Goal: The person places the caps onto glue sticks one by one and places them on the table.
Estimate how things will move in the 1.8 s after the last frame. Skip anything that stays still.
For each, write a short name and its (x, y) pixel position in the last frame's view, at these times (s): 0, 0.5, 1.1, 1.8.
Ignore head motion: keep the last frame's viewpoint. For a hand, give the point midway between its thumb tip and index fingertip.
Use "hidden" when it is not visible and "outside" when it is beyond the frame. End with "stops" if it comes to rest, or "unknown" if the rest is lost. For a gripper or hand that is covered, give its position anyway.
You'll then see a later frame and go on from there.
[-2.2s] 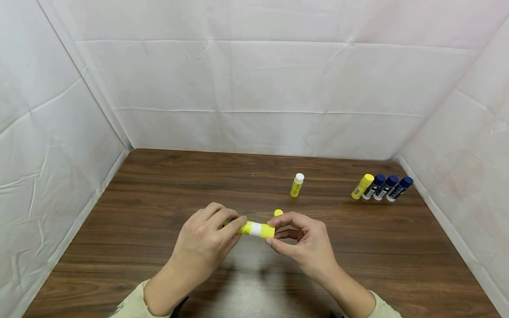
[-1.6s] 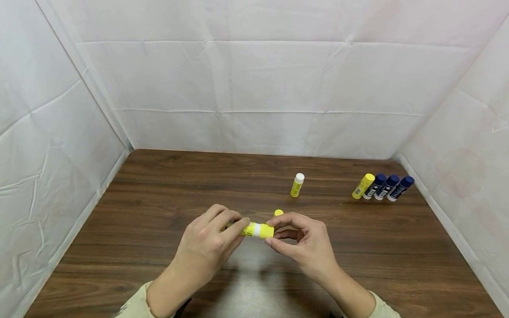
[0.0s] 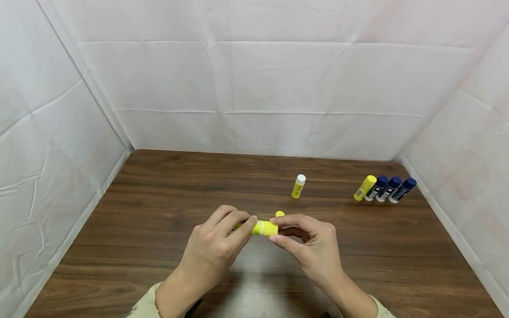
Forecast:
yellow glue stick: (254, 227) (255, 228) (255, 230) (264, 220)
yellow glue stick cap: (271, 229) (272, 229) (270, 230) (281, 220)
right hand: (274, 228) (273, 229) (270, 230) (282, 219)

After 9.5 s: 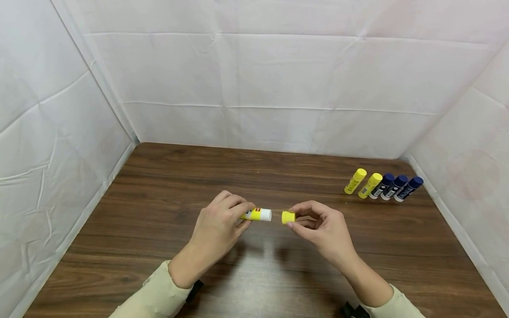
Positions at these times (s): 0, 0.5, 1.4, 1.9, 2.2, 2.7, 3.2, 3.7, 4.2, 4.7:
yellow glue stick: (254, 214) (256, 216) (261, 220) (263, 220) (265, 220) (267, 221) (267, 222) (269, 223) (271, 222) (286, 209)
yellow glue stick cap: (288, 217) (285, 220) (280, 221) (280, 221) (281, 222) (283, 223) (281, 224) (283, 225) (286, 221) (305, 203)
left hand: (255, 213) (256, 214) (263, 215) (264, 215) (266, 215) (267, 216) (267, 217) (271, 217) (273, 219) (259, 215)
right hand: (291, 217) (289, 220) (283, 221) (283, 221) (283, 221) (284, 221) (283, 222) (284, 222) (287, 219) (306, 200)

